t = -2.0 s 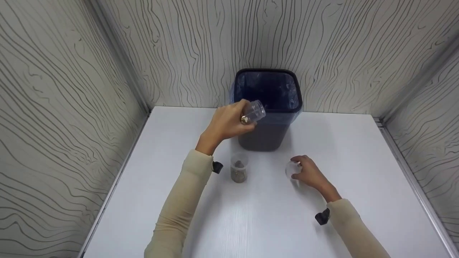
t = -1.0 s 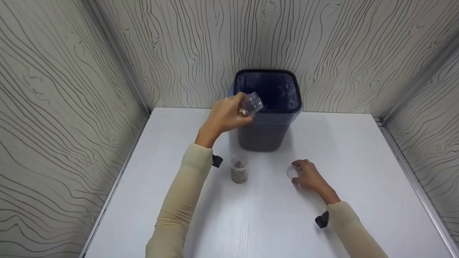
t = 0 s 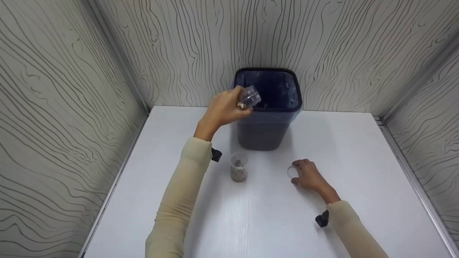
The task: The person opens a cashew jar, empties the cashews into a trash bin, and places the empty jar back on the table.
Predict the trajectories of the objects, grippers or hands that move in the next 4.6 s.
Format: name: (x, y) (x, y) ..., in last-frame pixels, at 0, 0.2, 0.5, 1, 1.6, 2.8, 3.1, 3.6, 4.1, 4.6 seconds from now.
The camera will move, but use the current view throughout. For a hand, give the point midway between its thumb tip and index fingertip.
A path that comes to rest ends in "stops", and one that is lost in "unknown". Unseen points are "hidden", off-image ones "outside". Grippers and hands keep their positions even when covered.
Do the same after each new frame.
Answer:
clear plastic cashew jar: (245, 100) (244, 99) (243, 97) (241, 95) (239, 94) (238, 93) (240, 91) stops
left hand: (253, 109) (251, 108) (250, 107) (247, 105) (245, 105) (244, 103) stops
right hand: (298, 179) (298, 178) (296, 177) (297, 164) (309, 132) (307, 97) (306, 93) (300, 89) unknown

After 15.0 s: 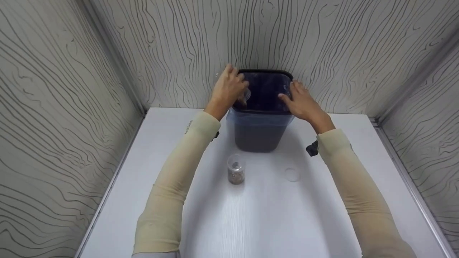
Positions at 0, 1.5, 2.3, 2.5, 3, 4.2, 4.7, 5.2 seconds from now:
clear plastic cashew jar: (243, 94) (242, 94) (243, 90) (243, 90) (239, 91) (236, 91) (235, 92) (233, 94)
left hand: (246, 95) (244, 93) (243, 92) (241, 92) (238, 93) (237, 94) (236, 95) (235, 98)

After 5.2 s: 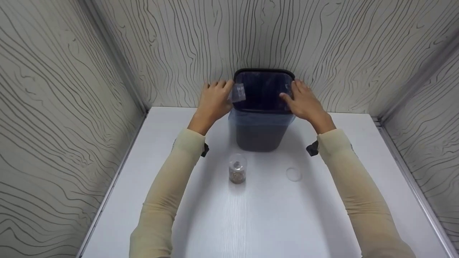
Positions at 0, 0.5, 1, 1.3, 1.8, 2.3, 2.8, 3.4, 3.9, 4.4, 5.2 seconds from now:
clear plastic cashew jar: (235, 93) (232, 94) (231, 96) (230, 98) (227, 101) (225, 105) (222, 108) (218, 113) (214, 117) (212, 120) (210, 128)
left hand: (236, 97) (236, 99) (235, 101) (235, 103) (232, 108) (230, 112) (228, 115) (225, 120) (222, 123) (222, 127) (220, 135)

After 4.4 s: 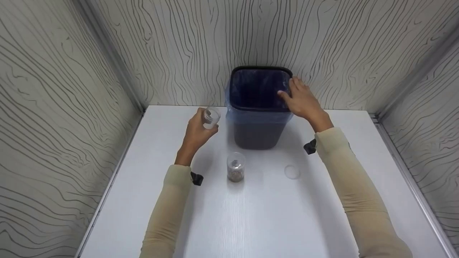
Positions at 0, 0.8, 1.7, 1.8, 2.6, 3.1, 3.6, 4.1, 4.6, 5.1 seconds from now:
clear plastic cashew jar: (210, 119) (208, 127) (204, 136) (204, 137) (201, 144) (199, 148) (201, 152) (202, 154) stops
left hand: (220, 126) (218, 133) (215, 143) (215, 143) (213, 149) (211, 154) (213, 158) stops

